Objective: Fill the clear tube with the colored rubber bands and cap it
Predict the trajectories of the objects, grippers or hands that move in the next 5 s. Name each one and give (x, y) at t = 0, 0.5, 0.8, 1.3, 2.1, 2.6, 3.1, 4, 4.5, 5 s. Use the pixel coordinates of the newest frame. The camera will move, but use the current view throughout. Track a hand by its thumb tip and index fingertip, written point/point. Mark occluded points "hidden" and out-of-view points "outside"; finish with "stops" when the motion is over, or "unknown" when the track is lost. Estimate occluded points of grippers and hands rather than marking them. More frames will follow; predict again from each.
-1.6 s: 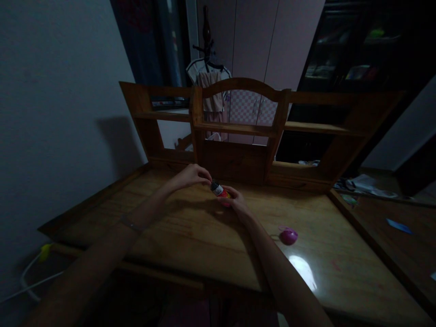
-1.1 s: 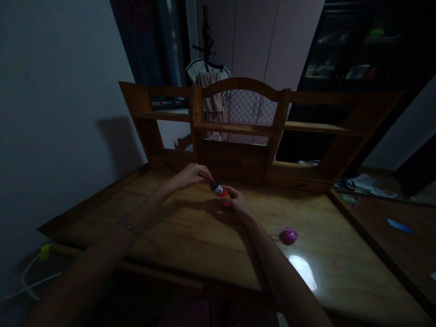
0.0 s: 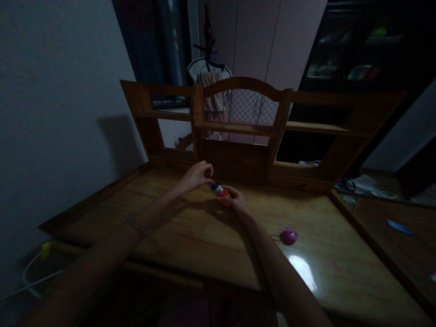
left hand: (213, 181)/(211, 176) (210, 188)/(212, 183) (210, 190)/(212, 187) (210, 189)/(209, 187) (206, 189)/(205, 188) (206, 187)/(205, 188) (204, 187)/(203, 190) (208, 186)/(207, 186) stops

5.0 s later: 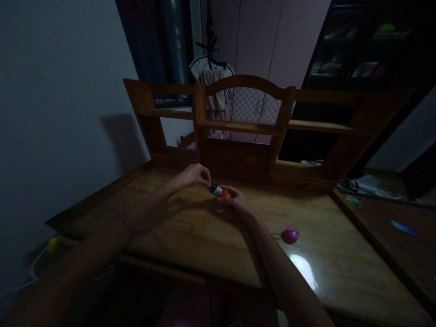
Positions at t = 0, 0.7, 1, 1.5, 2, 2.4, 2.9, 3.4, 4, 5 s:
clear tube with red and white label: (221, 193) (221, 193) (221, 193) (220, 194) (220, 193) (214, 197) (319, 260) (360, 285) (290, 277) (280, 300)
purple cap: (290, 235) (290, 235) (290, 235) (290, 235) (290, 235) (290, 235) (290, 235) (288, 229) (265, 242) (258, 261)
left hand: (210, 185)/(209, 183) (211, 190)/(211, 187) (211, 190)/(210, 187) (210, 190)/(210, 187) (214, 185)/(209, 184) (207, 187)/(203, 184) (280, 242)/(273, 219) (305, 240)/(295, 233) (275, 247)/(270, 244) (255, 279)/(268, 246)
right hand: (220, 200)/(219, 187) (219, 201)/(219, 188) (219, 201)/(219, 188) (219, 202)/(219, 188) (220, 201)/(219, 188) (212, 210)/(209, 192) (310, 268)/(309, 245) (345, 291)/(348, 268) (292, 284)/(292, 252) (282, 305)/(274, 276)

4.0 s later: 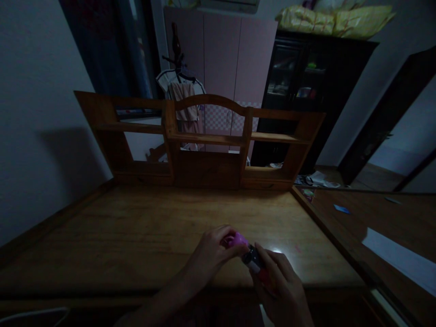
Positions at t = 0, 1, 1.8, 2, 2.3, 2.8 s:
clear tube with red and white label: (259, 268) (253, 291) (246, 287) (251, 286) (232, 298) (231, 306)
purple cap: (238, 243) (233, 262) (228, 262) (233, 258) (216, 261) (209, 270)
left hand: (245, 245)/(241, 243) (229, 277)/(239, 245) (227, 265)/(232, 248) (226, 265)/(233, 242) (234, 251)/(237, 244) (227, 260)/(232, 253)
right hand: (262, 274)/(259, 246) (253, 294)/(248, 272) (245, 300)/(251, 271) (245, 298)/(249, 268) (227, 306)/(235, 276) (223, 313)/(231, 282)

